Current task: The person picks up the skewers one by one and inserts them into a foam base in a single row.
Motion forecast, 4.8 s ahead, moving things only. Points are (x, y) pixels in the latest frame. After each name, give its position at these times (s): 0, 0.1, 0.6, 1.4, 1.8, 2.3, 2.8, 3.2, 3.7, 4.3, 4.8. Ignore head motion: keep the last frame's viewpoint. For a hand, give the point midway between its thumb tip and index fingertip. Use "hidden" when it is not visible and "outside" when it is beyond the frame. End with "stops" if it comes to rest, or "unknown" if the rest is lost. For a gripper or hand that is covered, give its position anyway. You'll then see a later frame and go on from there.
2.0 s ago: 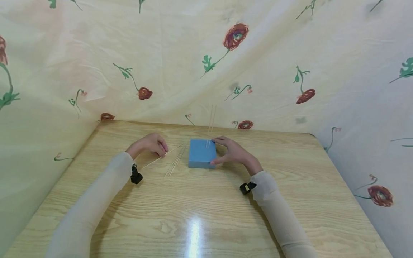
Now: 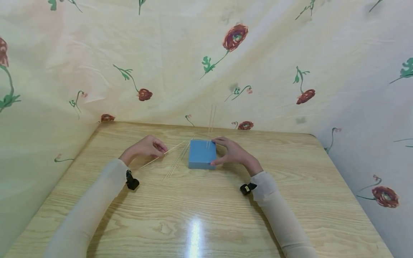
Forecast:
thin wooden skewer: (165, 153) (165, 153) (166, 150) (170, 148) (174, 145) (179, 142) (183, 138) (192, 133) (197, 127) (201, 126) (202, 125)
left hand: (171, 154) (171, 153) (172, 151) (177, 146) (181, 144) (187, 139) (195, 130) (201, 125) (205, 125) (208, 126) (209, 127)

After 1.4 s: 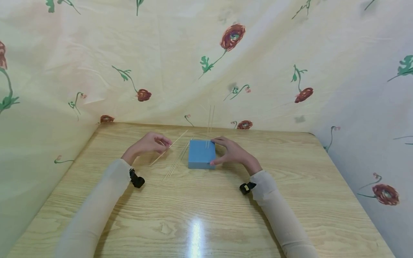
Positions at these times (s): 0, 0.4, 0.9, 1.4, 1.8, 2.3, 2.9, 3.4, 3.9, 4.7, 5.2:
thin wooden skewer: (169, 148) (173, 145) (178, 142) (182, 138) (191, 132) (196, 127) (200, 126) (200, 125) (202, 125) stops
left hand: (176, 146) (180, 143) (187, 138) (194, 130) (200, 125) (204, 124) (207, 126) (208, 126) stops

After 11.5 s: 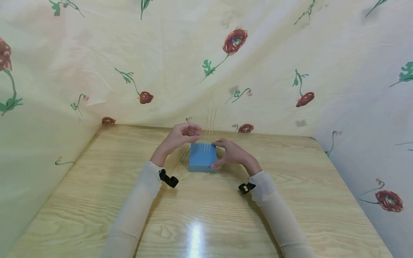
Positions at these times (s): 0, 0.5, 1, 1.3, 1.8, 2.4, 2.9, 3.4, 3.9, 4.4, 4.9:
thin wooden skewer: (177, 163) (177, 163) (177, 163) (177, 163) (177, 163) (177, 163) (177, 164) (176, 163) (171, 161) (170, 161) (168, 161)
left hand: (207, 134) (198, 137) (188, 145) (186, 150) (186, 156) (186, 158) (186, 158) (185, 158) (182, 158) (180, 159) (178, 159)

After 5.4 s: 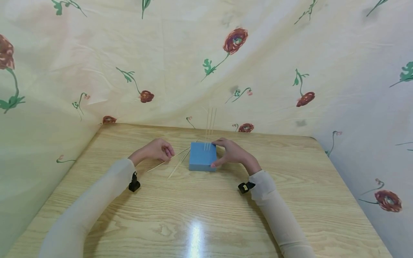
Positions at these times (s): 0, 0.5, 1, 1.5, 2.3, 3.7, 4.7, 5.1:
thin wooden skewer: (168, 160) (167, 160) (167, 160) (166, 160) (167, 156) (176, 146) (186, 140) (193, 137)
left hand: (177, 158) (175, 159) (175, 159) (173, 159) (173, 156) (183, 144) (195, 134) (202, 132)

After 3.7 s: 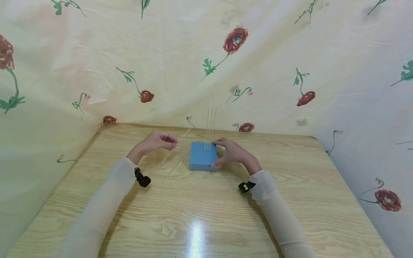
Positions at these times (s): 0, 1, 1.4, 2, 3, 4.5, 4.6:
thin wooden skewer: (176, 145) (186, 140) (193, 137) (199, 131) (201, 127) stops
left hand: (183, 144) (196, 134) (202, 132) (206, 130) (208, 129) stops

